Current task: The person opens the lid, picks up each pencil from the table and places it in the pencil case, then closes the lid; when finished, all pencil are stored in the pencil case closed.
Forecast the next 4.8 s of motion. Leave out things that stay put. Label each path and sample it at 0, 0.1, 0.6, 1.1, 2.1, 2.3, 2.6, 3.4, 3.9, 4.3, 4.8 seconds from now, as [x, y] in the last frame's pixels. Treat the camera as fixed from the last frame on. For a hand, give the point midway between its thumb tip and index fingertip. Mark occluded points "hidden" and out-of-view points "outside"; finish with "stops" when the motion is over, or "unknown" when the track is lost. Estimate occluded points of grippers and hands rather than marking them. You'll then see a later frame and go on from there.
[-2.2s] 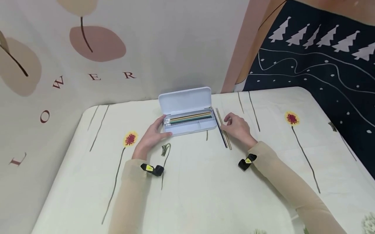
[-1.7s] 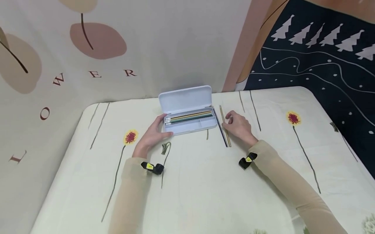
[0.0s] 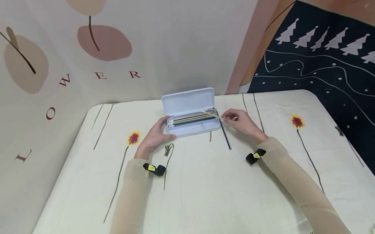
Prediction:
yellow pencil: [223, 119] [218, 118] [204, 117] [194, 117] [191, 118] [191, 118] [191, 118] hidden hidden hidden hidden
dark blue pencil: [223, 129] [223, 129] [223, 129] [223, 129] [223, 129] [223, 129] [223, 129] [223, 129] [224, 128] [228, 125] [235, 122]
right hand: [219, 118] [215, 118] [199, 116] [189, 116] [189, 116] [194, 114] [205, 115] [218, 124] [218, 124] [221, 121] [231, 120]

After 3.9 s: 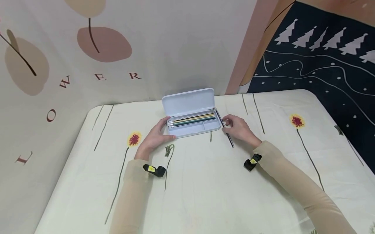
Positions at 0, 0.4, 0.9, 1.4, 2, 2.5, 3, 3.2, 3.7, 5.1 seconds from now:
dark blue pencil: [224, 128] [228, 125] [235, 122] [229, 122] [213, 122] [202, 119] [193, 118] stops
right hand: [219, 124] [221, 122] [231, 120] [226, 121] [213, 123] [204, 120] [194, 117] [192, 116] [194, 111] [209, 101]

